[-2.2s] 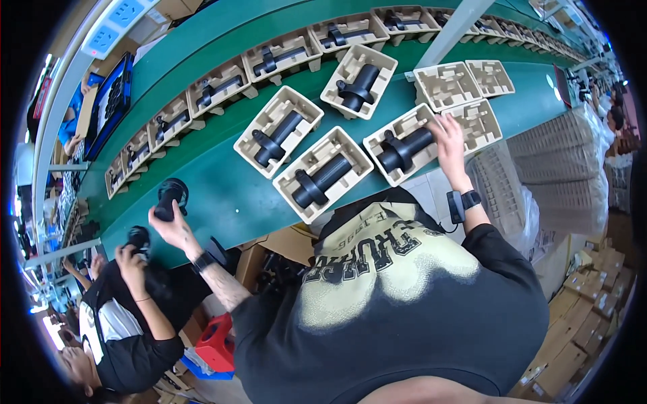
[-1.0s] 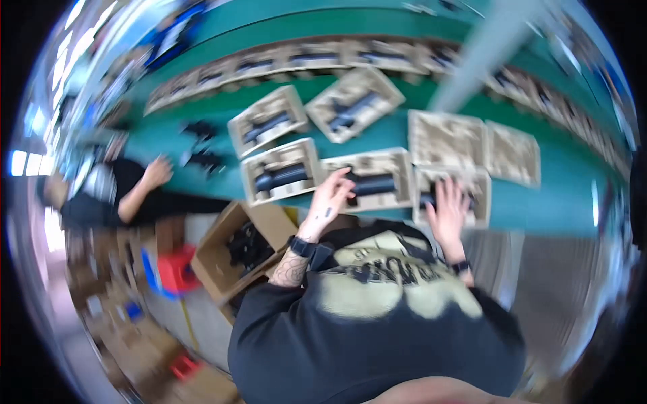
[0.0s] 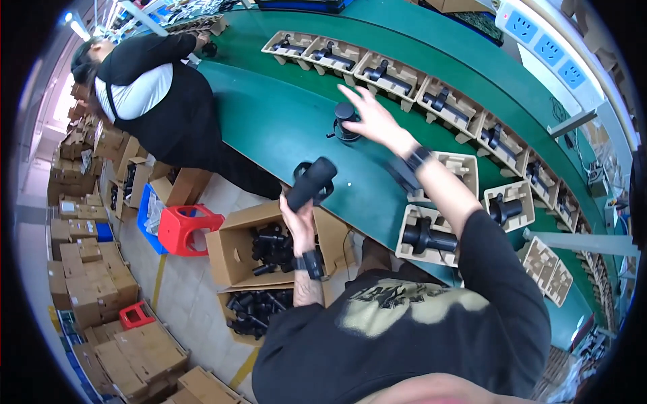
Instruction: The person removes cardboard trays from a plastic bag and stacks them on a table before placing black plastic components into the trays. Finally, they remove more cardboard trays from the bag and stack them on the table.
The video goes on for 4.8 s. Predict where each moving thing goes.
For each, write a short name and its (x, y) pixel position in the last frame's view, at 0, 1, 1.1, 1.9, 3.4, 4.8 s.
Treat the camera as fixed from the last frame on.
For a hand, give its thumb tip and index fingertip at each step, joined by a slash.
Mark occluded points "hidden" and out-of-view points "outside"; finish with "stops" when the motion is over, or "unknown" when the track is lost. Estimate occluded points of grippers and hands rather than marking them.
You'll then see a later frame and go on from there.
cardboard tray with black component: (452, 174) (452, 174) (452, 174) (452, 174) (452, 174) (413, 136)
cardboard tray with black component: (508, 207) (508, 207) (508, 207) (508, 207) (488, 198) (463, 178)
cardboard tray: (540, 263) (540, 263) (540, 263) (540, 263) (540, 263) (536, 249)
black plastic cylindrical component: (347, 122) (527, 241) (525, 241) (539, 251) (539, 251) (531, 249)
black plastic cylindrical component: (311, 183) (506, 309) (508, 312) (537, 281) (560, 271) (560, 274)
left hand: (280, 197)/(290, 189) (501, 264)/(498, 279) (505, 267)/(501, 281) (519, 282)/(523, 301) (492, 225)/(495, 214) (447, 159)/(439, 157)
right hand: (349, 124)/(343, 88) (542, 239)/(553, 232) (535, 238)/(546, 228) (545, 285)/(547, 260) (544, 257)/(547, 257) (553, 264)/(552, 268)

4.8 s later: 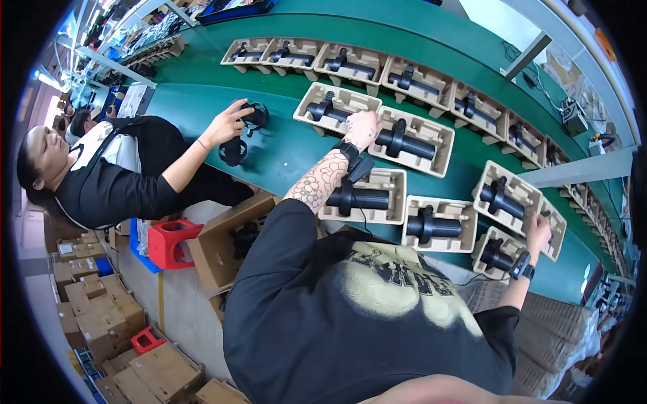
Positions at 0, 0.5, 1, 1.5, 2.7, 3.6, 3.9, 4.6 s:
cardboard tray with black component: (334, 108) (335, 95) (349, 98) stops
cardboard tray with black component: (366, 196) (366, 196) (366, 196) (366, 196) (341, 155) hidden hidden hidden
cardboard tray with black component: (411, 140) (404, 125) (419, 126) stops
cardboard tray with black component: (440, 224) (440, 224) (443, 200) (435, 214) (418, 193) hidden hidden hidden
cardboard tray: (499, 255) (499, 255) (499, 255) (499, 255) (487, 228) (501, 198) stops
cardboard tray: (508, 199) (495, 165) (489, 162) (489, 166) (530, 188) stops
cardboard tray: (550, 228) (527, 208) (524, 206) (527, 204) (537, 184) stops
black plastic cylindrical component: (497, 257) (497, 257) (497, 257) (497, 257) (489, 227) (513, 225) stops
black plastic cylindrical component: (502, 200) (489, 164) (481, 162) (482, 165) (490, 168) stops
black plastic cylindrical component: (545, 224) (527, 208) (523, 207) (526, 205) (519, 179) stops
clear plastic bag of trays: (536, 299) (536, 299) (536, 299) (536, 299) (536, 299) (510, 310) (509, 313) (504, 311)
left hand: (381, 123)/(374, 124) (368, 111)/(354, 115) (430, 191)/(429, 171) (426, 207)/(441, 187) (381, 177)/(361, 177) (506, 270)/(510, 266) (506, 308)/(501, 295) (509, 287)/(508, 285)
right hand: (535, 214)/(536, 219) (513, 187)/(515, 195) (505, 182)/(506, 190) (507, 183)/(509, 190) (458, 219)/(461, 216) (492, 332)/(494, 340) (478, 313)/(476, 313) (486, 303)/(484, 308)

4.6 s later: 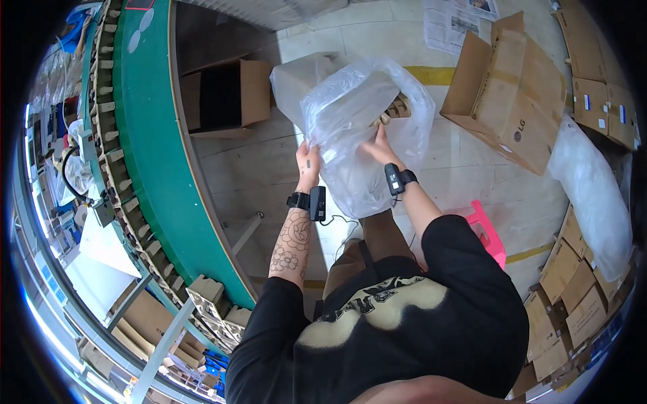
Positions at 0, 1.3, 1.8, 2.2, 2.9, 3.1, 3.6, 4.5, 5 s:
clear plastic bag of trays: (359, 126) (343, 168) (276, 215) (212, 263) (212, 263) (212, 263) hidden hidden hidden
cardboard tray: hidden (389, 160) (254, 333) (215, 308) (160, 280) (149, 291) (214, 338) (239, 365) (251, 344)
cardboard tray: hidden hidden hidden hidden hidden hidden hidden (238, 327) (220, 272)
left hand: (317, 148)/(318, 139) (304, 182)/(310, 158) (238, 291)/(218, 253) (210, 279)/(204, 261) (186, 256)/(196, 260) (181, 270)/(190, 273) (263, 322)/(266, 317) (252, 337)/(250, 327) (265, 314)/(269, 308)
right hand: (365, 144)/(379, 123) (432, 149)/(435, 127) (414, 288)/(389, 227) (222, 227)/(216, 204) (155, 186)/(145, 175) (135, 195)/(126, 183) (215, 281)/(198, 262) (239, 294)/(222, 293) (231, 241)/(223, 236)

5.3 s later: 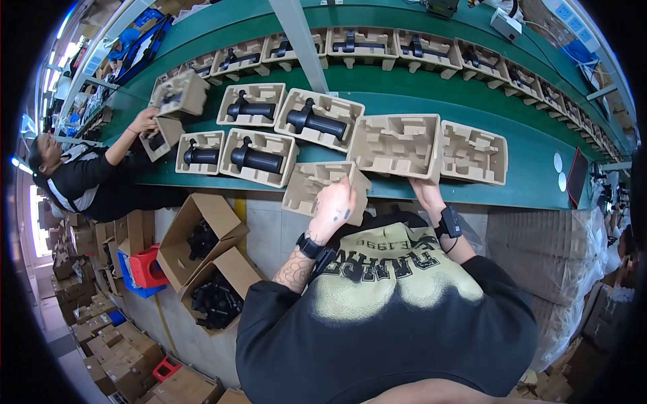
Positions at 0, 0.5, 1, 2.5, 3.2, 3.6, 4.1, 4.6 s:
cardboard tray: (321, 190) (333, 186) (333, 156) (409, 137) stops
cardboard tray: (395, 146) (396, 158) (399, 111) stops
cardboard tray: (473, 153) (473, 153) (473, 153) (504, 129) (511, 145) (521, 141) (534, 147) (537, 141)
cardboard tray: hidden hidden hidden (511, 158) (521, 160) (529, 157) (542, 165) (545, 160)
left hand: (356, 187)/(346, 189) (376, 192)/(372, 190) (373, 167)/(365, 163) (508, 139)/(501, 129) (508, 137)/(504, 133) (515, 136)/(511, 132) (529, 142)/(526, 137) (528, 135)/(524, 129)
right hand: (419, 170)/(419, 157) (425, 179)/(446, 153) (430, 126)/(448, 107) (513, 179)/(516, 147) (521, 190)/(529, 137) (531, 190)/(537, 139) (541, 200)/(549, 150) (544, 199)/(551, 149)

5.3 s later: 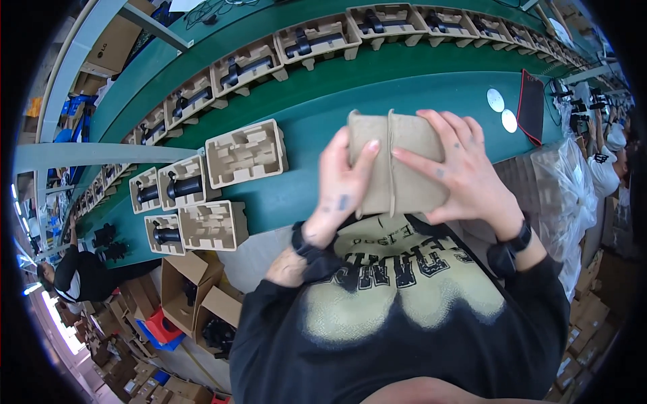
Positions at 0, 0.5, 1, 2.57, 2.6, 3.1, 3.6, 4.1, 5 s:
cardboard tray: (370, 164) (323, 130) (297, 208) outside outside (241, 374) (217, 383) outside (229, 403)
cardboard tray: (417, 164) (386, 123) (354, 207) (239, 395) (239, 393) (237, 359) (217, 367) outside (220, 382)
left hand: (368, 142)/(362, 129) (347, 206)/(340, 204) (345, 285)/(341, 281) outside/(249, 400) outside/(249, 399) (261, 378)/(240, 367) (250, 392)/(225, 379) outside outside/(241, 399)
right hand: (438, 207)/(403, 153) (449, 178)/(440, 85) (374, 200)/(347, 157) (248, 387)/(237, 397) (250, 389)/(237, 398) (267, 353)/(245, 355) (250, 355)/(233, 361) outside (242, 384)/(236, 391)

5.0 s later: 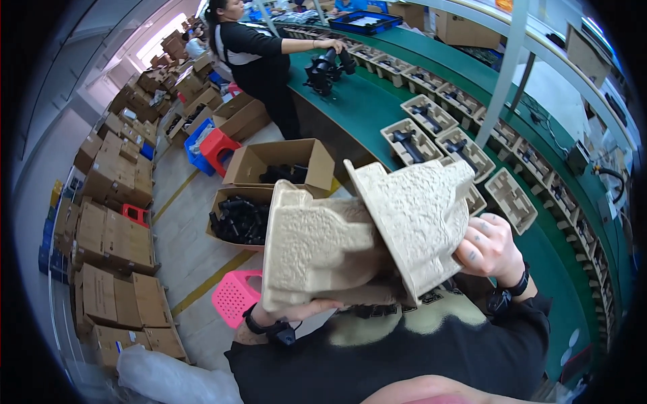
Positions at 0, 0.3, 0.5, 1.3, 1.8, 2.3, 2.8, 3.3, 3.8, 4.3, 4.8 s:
cardboard tray: (318, 247) (378, 202) (427, 183) (480, 225) (507, 198) (507, 212) (487, 220) (500, 219) (524, 184) (518, 197) (497, 219)
cardboard tray: (414, 222) (464, 209) (490, 204) (526, 246) (537, 216) (532, 220) (514, 229) (529, 227) (546, 211) (542, 217) (551, 232)
left hand: (337, 309)/(334, 263) (381, 260)/(387, 219) (419, 250)/(430, 224) (468, 228)/(483, 211) (482, 222)/(491, 222) (483, 223)/(493, 210) (488, 211)/(483, 203) (497, 214)/(498, 193) (499, 218)/(510, 197) (516, 222)/(514, 209) (500, 246)/(492, 242)
right hand: (458, 249)/(462, 243) (500, 241)/(505, 234) (519, 234)/(525, 229) (525, 257)/(531, 252) (544, 238)/(548, 222) (529, 236)/(540, 235) (510, 241)/(523, 243) (523, 250)/(532, 243) (545, 230)/(563, 185) (531, 247)/(547, 195) (547, 266)/(568, 251)

